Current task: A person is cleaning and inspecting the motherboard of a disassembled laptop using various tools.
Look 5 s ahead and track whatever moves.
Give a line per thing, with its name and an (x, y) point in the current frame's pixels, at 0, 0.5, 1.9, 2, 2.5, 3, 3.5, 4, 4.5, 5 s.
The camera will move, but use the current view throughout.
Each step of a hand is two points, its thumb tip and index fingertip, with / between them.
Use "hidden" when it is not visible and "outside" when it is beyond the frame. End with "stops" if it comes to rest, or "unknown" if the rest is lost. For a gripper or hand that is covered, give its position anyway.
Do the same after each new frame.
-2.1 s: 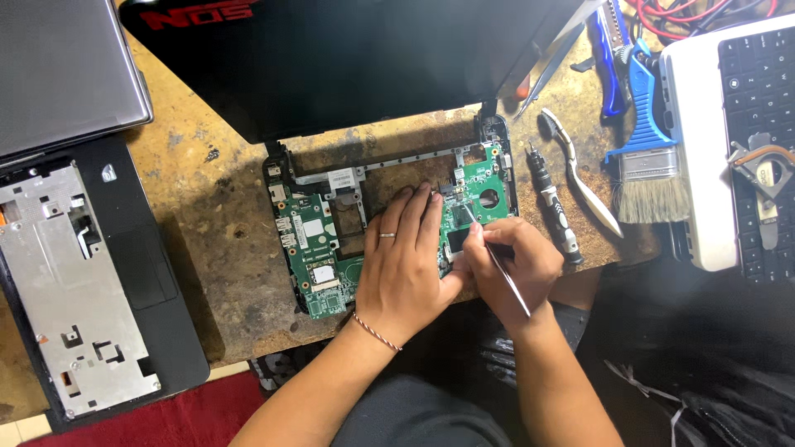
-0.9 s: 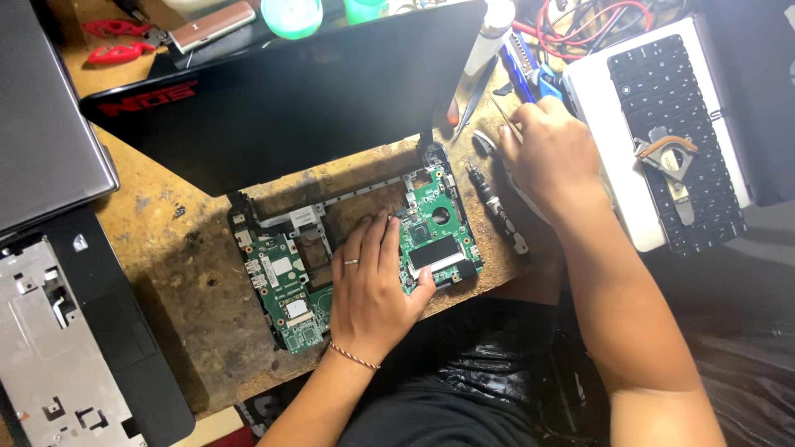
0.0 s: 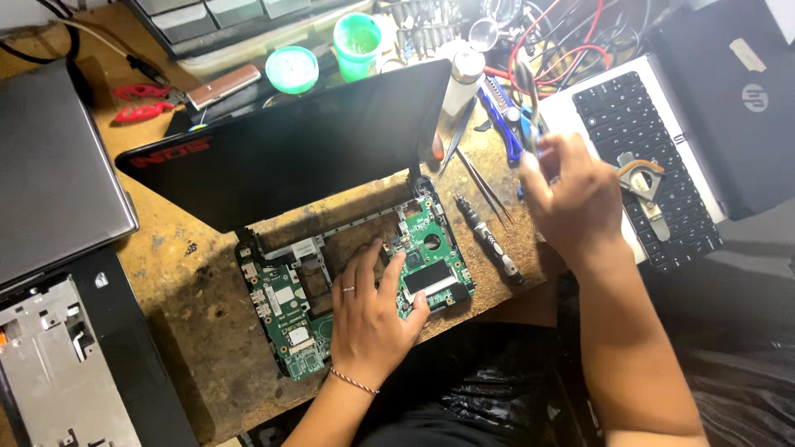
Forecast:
white toothbrush: (532, 118) (502, 102) (455, 240) (455, 243) (457, 243) (460, 238) (468, 235) (461, 234) stops
right hand: (529, 159)/(542, 154) (510, 118)/(518, 111) (491, 257)/(474, 249) (490, 259)/(476, 251) (490, 258)/(478, 252) (492, 251)/(485, 243) (498, 252)/(487, 241) (494, 248)/(481, 239) (478, 250)/(475, 246) (488, 248)/(477, 241)

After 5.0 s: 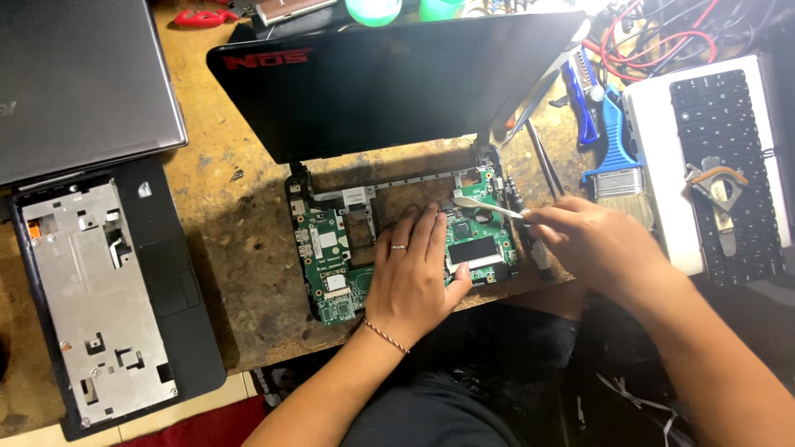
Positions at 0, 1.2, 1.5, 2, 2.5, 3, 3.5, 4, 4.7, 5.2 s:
metal tweezers: (547, 163) (547, 163) (547, 163) (547, 163) (547, 163) (547, 163) (548, 165) (550, 150) (634, 196) (513, 232)
white toothbrush: (512, 214) (513, 221) (518, 220) (512, 215) (513, 211) (549, 202) (548, 191) stops
right hand: (539, 231)/(527, 222) (540, 239)/(527, 229) (548, 237)/(536, 231) (534, 231)/(524, 221) (541, 230)/(528, 215) (558, 225)/(566, 222) (563, 207)/(572, 196) (556, 176)/(566, 177) (591, 200)/(618, 174) (477, 215)/(484, 211)

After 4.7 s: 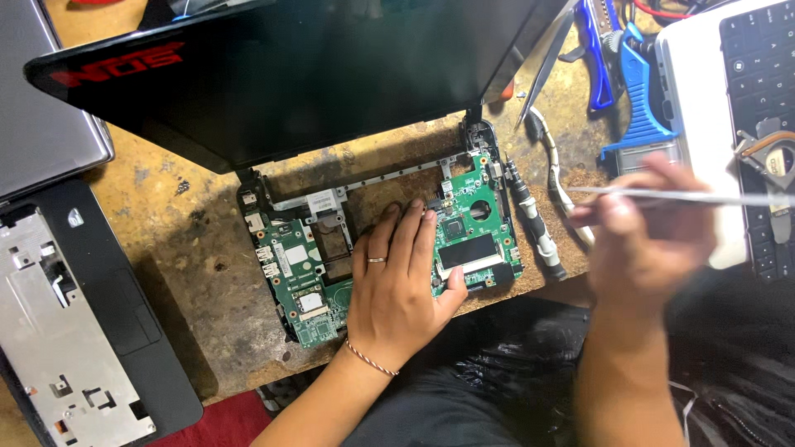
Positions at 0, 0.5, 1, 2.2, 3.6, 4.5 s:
metal tweezers: (671, 196) (512, 250) (486, 253) (482, 261) (479, 256) (484, 251)
right hand: (612, 194)/(648, 159) (468, 222)/(477, 218) (457, 226)/(465, 230) (453, 229)/(463, 231) (452, 229)/(458, 232) (461, 217)/(469, 227)

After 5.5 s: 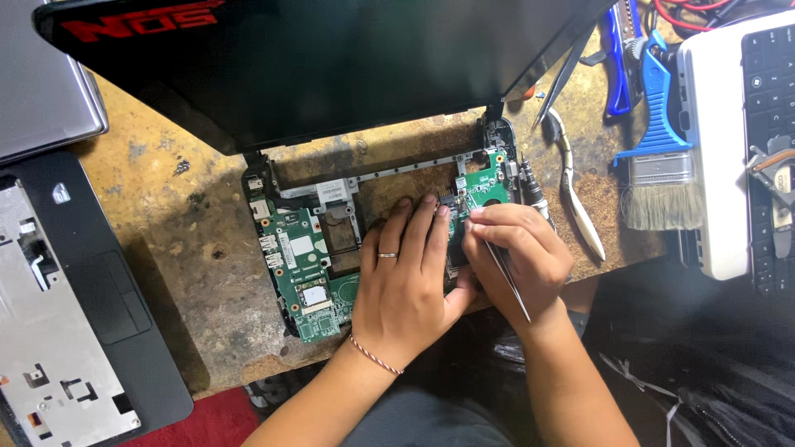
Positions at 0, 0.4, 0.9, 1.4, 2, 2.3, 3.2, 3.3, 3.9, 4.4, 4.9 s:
metal tweezers: (499, 263) (499, 266) (622, 254) (548, 278) (524, 270) (517, 274) (614, 273) (690, 278) (620, 206) (630, 191) (630, 191)
black and silver precision screwdriver: (533, 190) (533, 190) (533, 190) (533, 190) (533, 190) (533, 190) (533, 190) (533, 190) (533, 190) (605, 216) (731, 259)
left hand: (468, 267)/(445, 212) (466, 267)/(444, 212) (463, 270)/(445, 214) (458, 275)/(450, 216) (461, 273)/(452, 216) (461, 273)/(451, 216) (460, 274)/(450, 215) (459, 276)/(451, 214) (327, 295)/(332, 245) (451, 271)/(440, 236) (445, 247)/(434, 231)
right hand: (468, 230)/(477, 236) (471, 228)/(480, 235) (661, 224)/(595, 206) (480, 236)/(489, 221) (471, 221)/(468, 222) (469, 222)/(465, 227) (542, 215)/(540, 212) (635, 207)/(616, 206) (583, 201)/(592, 180) (597, 239)/(602, 227) (768, 299)/(791, 280)

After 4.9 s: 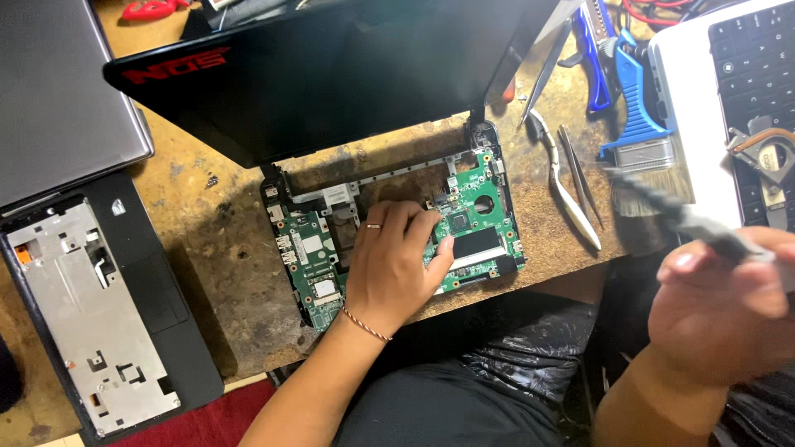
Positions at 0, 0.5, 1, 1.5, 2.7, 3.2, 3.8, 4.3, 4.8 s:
white toothbrush: (558, 183) (558, 183) (558, 183) (558, 183) (558, 183) (558, 183) (558, 183) (558, 183) (586, 187)
black and silver precision screwdriver: (696, 223) (582, 217) (603, 248) stops
right hand: (757, 268)/(777, 247) (534, 231)/(546, 234) (586, 205)/(604, 191) (532, 201)/(541, 189) (518, 167)/(507, 152) (513, 170)/(511, 164) (546, 165)/(547, 163) (533, 171)/(538, 159) (579, 204)/(594, 201)

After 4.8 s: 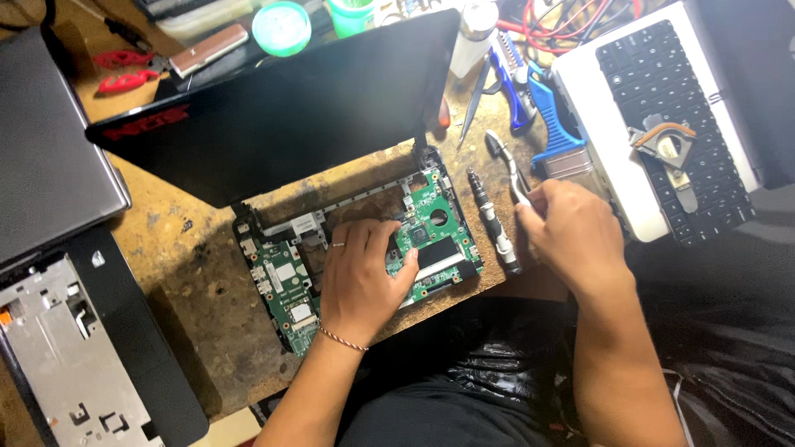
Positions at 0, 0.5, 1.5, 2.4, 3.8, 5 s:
white toothbrush: (517, 189) (454, 222) (517, 201) (516, 172) stops
blue-handled paintbrush: (559, 143) (559, 143) (559, 143) (574, 140) (435, 198) (411, 218)
left hand: (412, 252)/(397, 225) (410, 250)/(393, 224) (411, 250)/(396, 219) (411, 251)/(388, 209) stops
right hand: (522, 207)/(537, 203) (483, 256)/(476, 233) (523, 229)/(530, 218) (545, 152)/(572, 138) (428, 222)/(435, 205) (424, 236)/(418, 211)

